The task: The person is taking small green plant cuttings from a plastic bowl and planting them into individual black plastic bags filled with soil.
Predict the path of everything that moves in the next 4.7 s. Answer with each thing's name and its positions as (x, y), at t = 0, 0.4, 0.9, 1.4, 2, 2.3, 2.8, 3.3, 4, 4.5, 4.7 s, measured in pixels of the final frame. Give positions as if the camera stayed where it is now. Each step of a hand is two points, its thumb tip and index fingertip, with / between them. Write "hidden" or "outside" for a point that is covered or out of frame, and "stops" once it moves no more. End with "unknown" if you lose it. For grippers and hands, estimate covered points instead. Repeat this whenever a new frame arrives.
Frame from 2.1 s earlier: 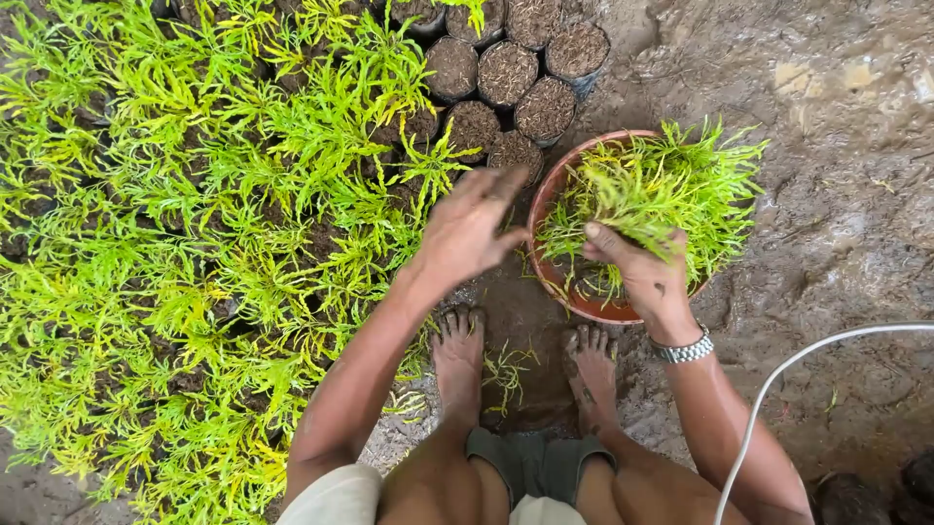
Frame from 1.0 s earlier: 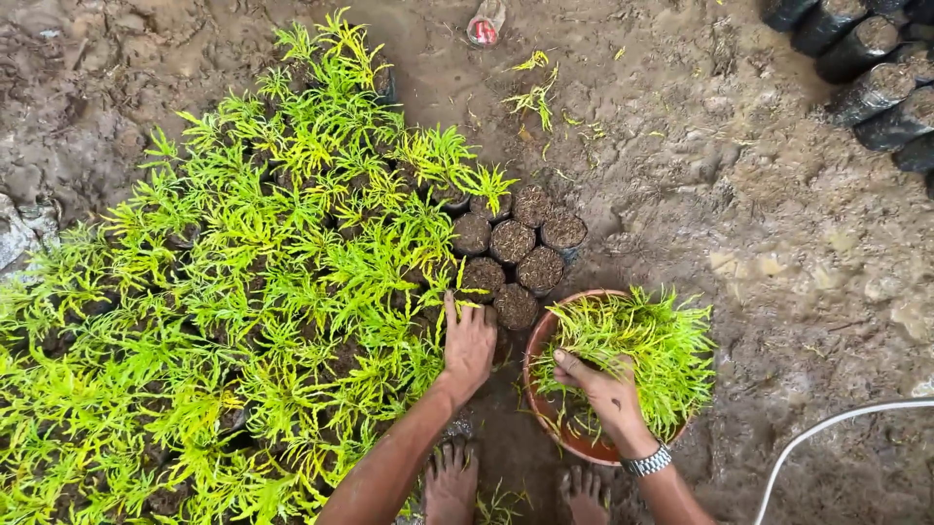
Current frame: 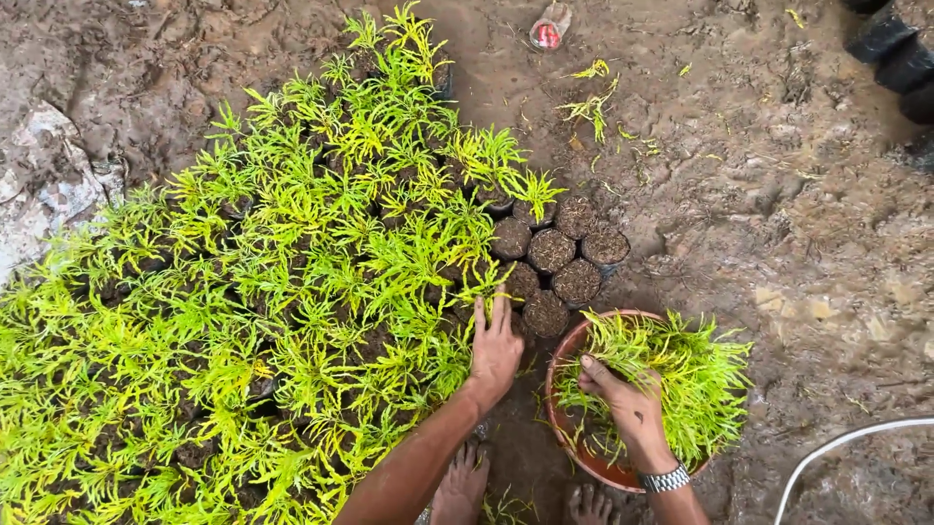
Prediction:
green plant cutting: (623, 350) (622, 338) (579, 315) (524, 318) (540, 346) (533, 351) (530, 350) (513, 326) stops
yellow-green plant cutting: hidden hidden hidden hidden hidden hidden (672, 376) (667, 412) (667, 312) (641, 293) (630, 274)
left hand: (487, 350)/(490, 358) (491, 350)/(494, 348) (495, 347)/(497, 351) (504, 353)/(501, 302) (530, 375)/(533, 333) (525, 355)/(536, 339) (510, 335)/(521, 334) (633, 399)/(645, 383) (511, 304)/(527, 274) (520, 234)/(507, 215) (537, 252)/(517, 224)
right hand: (585, 367)/(582, 359) (575, 338)/(604, 335) (543, 332)/(551, 333) (519, 333)/(521, 332) (598, 391)/(599, 379) (655, 383)/(676, 356) (669, 383)/(671, 381) (689, 399)/(689, 394) (642, 310)/(665, 316) (613, 301)/(643, 310) (601, 281)/(631, 301)

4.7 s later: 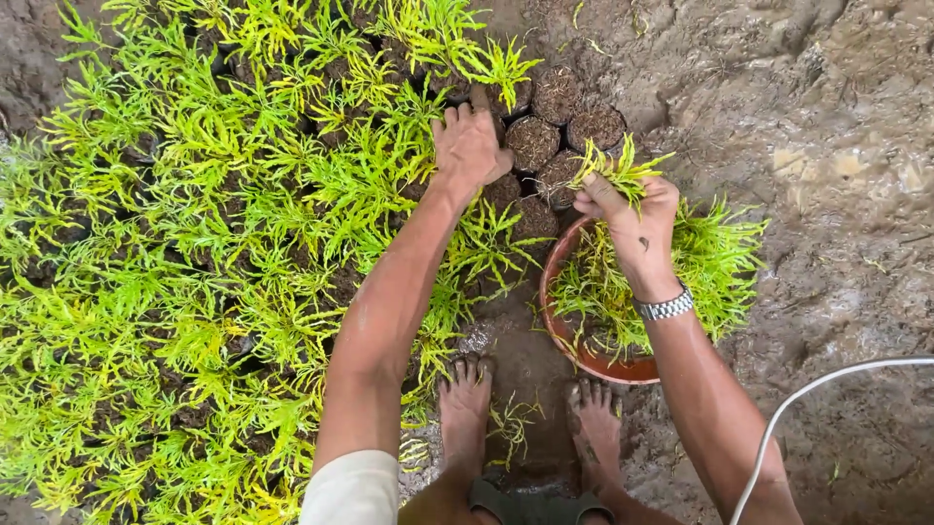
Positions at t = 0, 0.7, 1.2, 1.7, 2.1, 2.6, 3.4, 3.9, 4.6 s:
yellow-green plant cutting: (619, 171) (612, 159) (592, 160) (590, 159) (598, 138) (567, 109) (501, 108) (484, 124) hidden
left hand: (508, 151)/(481, 118) (473, 154)/(479, 106) (475, 162)/(466, 169) (481, 146)/(474, 155) (474, 147)/(475, 158) (469, 142)/(466, 154) (480, 168)/(460, 121) (460, 150)/(471, 144) (471, 151)/(508, 90)
right hand: (584, 183)/(621, 205) (577, 168)/(582, 172) (563, 165)/(566, 164) (562, 169)/(569, 161) (563, 147)/(572, 145) (538, 125)/(549, 122) (499, 118)/(502, 107) (560, 149)/(565, 110) (650, 265)/(656, 258)

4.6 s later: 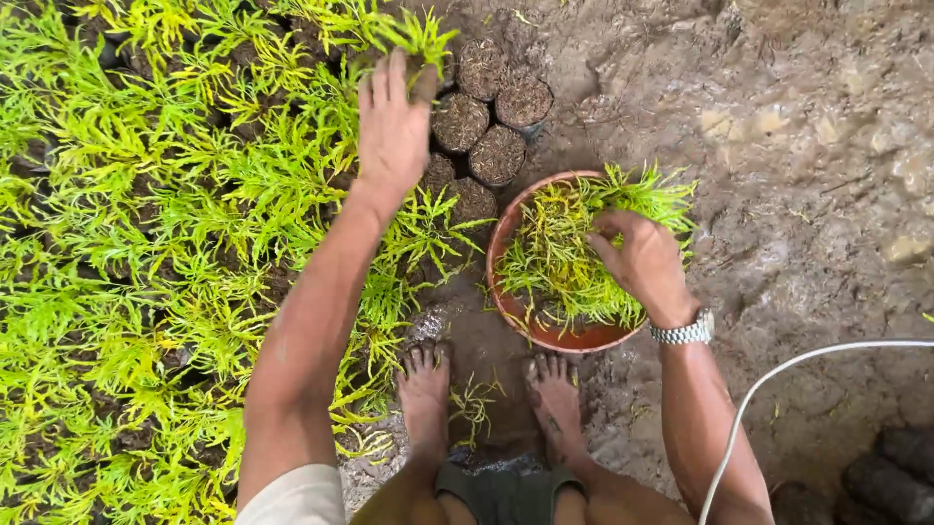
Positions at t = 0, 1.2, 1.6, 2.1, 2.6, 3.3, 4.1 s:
thin pale plant cutting: hidden (548, 269) (567, 273) (538, 207) (536, 205) (521, 206) (502, 222)
left hand: (397, 130)/(425, 63) (526, 269)/(534, 258) (531, 270)/(547, 261) (514, 235)/(526, 210) (521, 238)/(527, 213) (504, 241)/(508, 218) (485, 252)/(488, 233)
right hand: (588, 232)/(593, 225) (603, 256)/(611, 241) (610, 242)/(613, 230) (608, 248)/(614, 229) (595, 255)/(593, 248) (605, 253)/(612, 252) (572, 303)/(571, 300)

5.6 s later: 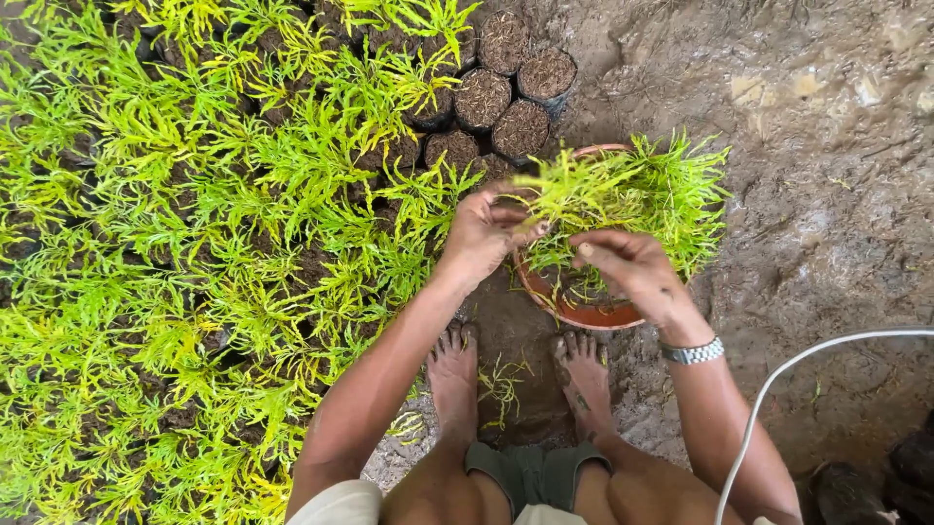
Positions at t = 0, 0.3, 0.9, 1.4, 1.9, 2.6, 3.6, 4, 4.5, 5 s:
thin pale plant cutting: (555, 190) (567, 201) (561, 184) (564, 189) (518, 208) hidden hidden hidden hidden hidden
long-leaved plant cutting: (598, 182) (603, 205) (632, 216) (691, 229) (597, 315) (404, 247) (578, 136) (578, 136) (552, 126) (525, 125)
left hand: (543, 226)/(531, 190) (558, 254)/(553, 208) (549, 227)/(545, 192) (544, 229)/(541, 196) (552, 255)/(559, 216) (503, 186)/(484, 175) (454, 169)/(456, 133) (441, 159)/(452, 135) (433, 176)/(438, 173) (438, 159)/(441, 160)
right hand: (589, 252)/(574, 245) (572, 241)/(574, 240) (597, 236)/(598, 234) (634, 263)/(627, 244) (636, 249)/(628, 254) (596, 168)/(604, 179) (550, 152)/(556, 177) (549, 153)/(554, 173) (528, 152)/(534, 162) (504, 153)/(513, 166)

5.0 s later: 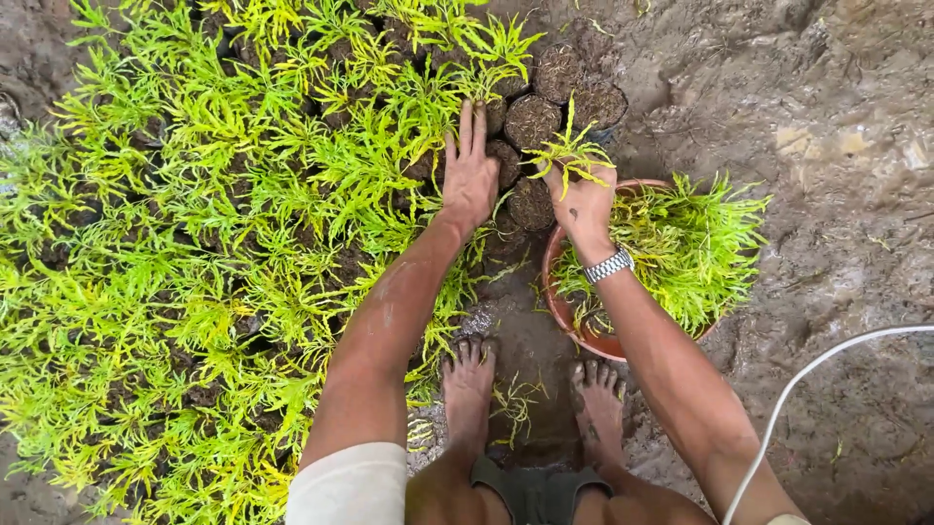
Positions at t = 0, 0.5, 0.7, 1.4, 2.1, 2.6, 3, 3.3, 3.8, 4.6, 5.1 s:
long-leaved plant cutting: (569, 152) (520, 143) (494, 159) (512, 169) (481, 166) stops
small plant cutting: hidden hidden hidden hidden (606, 313) (678, 309) (680, 299) (653, 245) (595, 191) (576, 190) (539, 213)
left hand: (479, 174)/(482, 176) (486, 196)/(476, 177) (473, 193)/(485, 146) (469, 181)/(485, 186) (539, 218)/(532, 201) (532, 219)/(540, 191) (523, 213)/(535, 199) (525, 212)/(524, 215) (508, 220)/(511, 220) (517, 221)/(517, 222) (515, 229)/(525, 217)
right hand: (544, 176)/(552, 189) (518, 168)/(516, 169) (509, 173)/(503, 168) (617, 286)/(617, 284) (590, 315)/(592, 324) (640, 341)/(650, 343) (643, 314)/(657, 322) (621, 256)/(624, 269) (568, 201)/(570, 195) (556, 204)/(556, 206) (581, 237)/(576, 222)

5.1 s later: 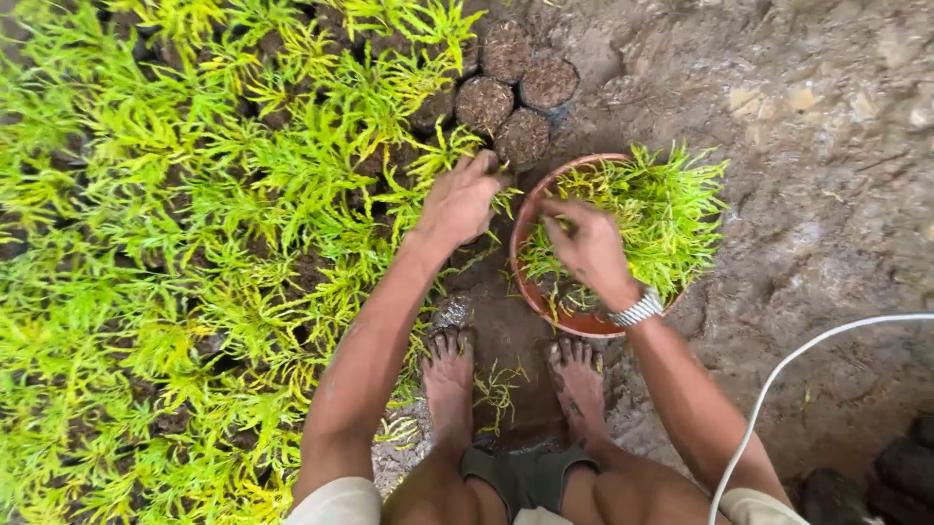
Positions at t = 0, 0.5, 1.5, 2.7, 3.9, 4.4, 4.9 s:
leafy green plant cutting: hidden (589, 258) (576, 253) (623, 176) (604, 121) (560, 89) (526, 77)
left hand: (481, 216)/(489, 203) (486, 196)/(496, 191) (550, 282)/(550, 277) (467, 129)/(502, 48) (469, 126)/(470, 125) (464, 121)/(470, 122) (485, 148)/(472, 123)
right hand: (547, 218)/(541, 203) (568, 279)/(573, 266) (562, 287)/(574, 252) (593, 188)/(622, 190) (563, 138)/(587, 120) (526, 112)/(549, 94) (510, 107)/(518, 101)

